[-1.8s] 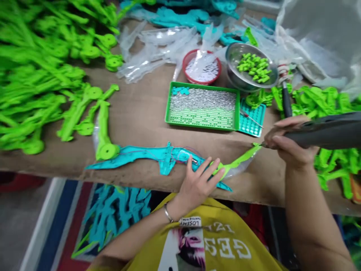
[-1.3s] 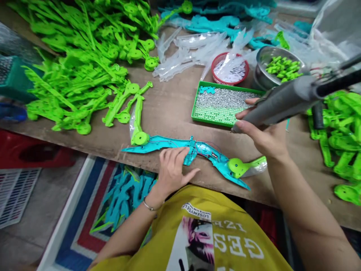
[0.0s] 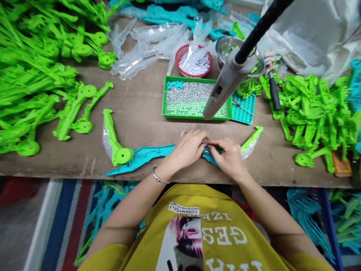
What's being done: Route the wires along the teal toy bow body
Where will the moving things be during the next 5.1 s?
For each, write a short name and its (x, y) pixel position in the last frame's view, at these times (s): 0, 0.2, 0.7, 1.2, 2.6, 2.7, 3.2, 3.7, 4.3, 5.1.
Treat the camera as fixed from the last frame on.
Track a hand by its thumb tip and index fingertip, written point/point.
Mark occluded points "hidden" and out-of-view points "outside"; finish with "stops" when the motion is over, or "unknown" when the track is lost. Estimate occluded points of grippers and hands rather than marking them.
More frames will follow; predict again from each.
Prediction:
thin red and black wires: (206, 145) (210, 147) (213, 150) (213, 151) (217, 148) (217, 148) (206, 153) (198, 156) (197, 151) (197, 148)
left hand: (204, 143)/(208, 141) (210, 146)/(209, 146) (211, 148)/(209, 149) (212, 148)/(211, 150) (211, 147)/(212, 147) (212, 145)/(213, 146) (203, 133)/(206, 134) (177, 158)/(181, 150) (190, 150)/(193, 151) (192, 149)/(193, 148)
right hand: (210, 145)/(205, 143) (215, 147)/(211, 147) (217, 150)/(214, 149) (219, 155)/(214, 155) (217, 154)/(216, 156) (217, 155)/(216, 156) (221, 159)/(219, 159) (200, 161)/(201, 162) (206, 152)/(203, 147) (203, 148)/(198, 146)

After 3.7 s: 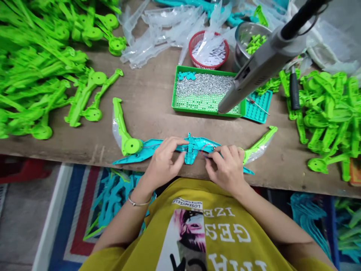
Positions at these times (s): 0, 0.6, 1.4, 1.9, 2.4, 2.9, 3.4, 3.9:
thin red and black wires: (205, 152) (206, 147) (206, 144) (201, 143) (203, 140) (200, 140) stops
left hand: (185, 152)/(190, 145) (198, 145)/(202, 147) (200, 144)/(201, 144) (190, 146)/(196, 135) (200, 146)/(200, 145) (198, 147)/(199, 152) (201, 146)/(199, 147) (198, 149)/(198, 148)
right hand: (208, 158)/(208, 158) (215, 149)/(212, 144) (211, 144)/(207, 142) (208, 142)/(204, 141) (212, 140)/(207, 143) (208, 140)/(202, 141) (206, 139)/(201, 138) (207, 139)/(197, 140)

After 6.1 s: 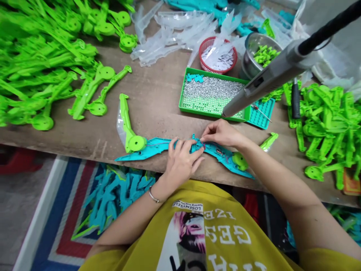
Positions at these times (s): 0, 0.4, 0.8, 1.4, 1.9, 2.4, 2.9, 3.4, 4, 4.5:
thin red and black wires: (202, 142) (204, 141) (204, 142) (208, 146) (204, 146) stops
left hand: (201, 158)/(204, 149) (201, 158)/(204, 150) (201, 158)/(204, 150) (205, 158)/(208, 150) (175, 165)/(182, 156) (186, 158)/(188, 147) (186, 159)/(183, 145) (185, 158)/(178, 143) (187, 157)/(179, 146) (182, 162)/(181, 145)
right hand: (200, 140)/(203, 141) (203, 146)/(202, 139) (203, 145)/(203, 138) (223, 151)/(215, 147) (215, 153)/(207, 151) stops

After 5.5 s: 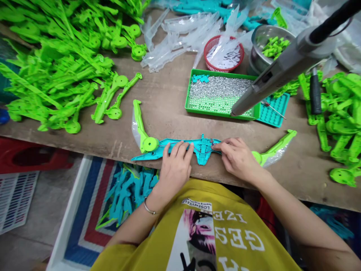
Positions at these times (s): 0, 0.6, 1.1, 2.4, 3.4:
thin red and black wires: (213, 143) (215, 143) (223, 145) stops
left hand: (187, 160)/(194, 145) (215, 168)/(216, 149) (218, 164)/(219, 147) (218, 163)/(218, 148) (216, 161)/(218, 148)
right hand: (223, 152)/(215, 151) (225, 153)/(216, 146) (239, 148)/(236, 137) (242, 149)/(243, 143) (239, 152)/(237, 150)

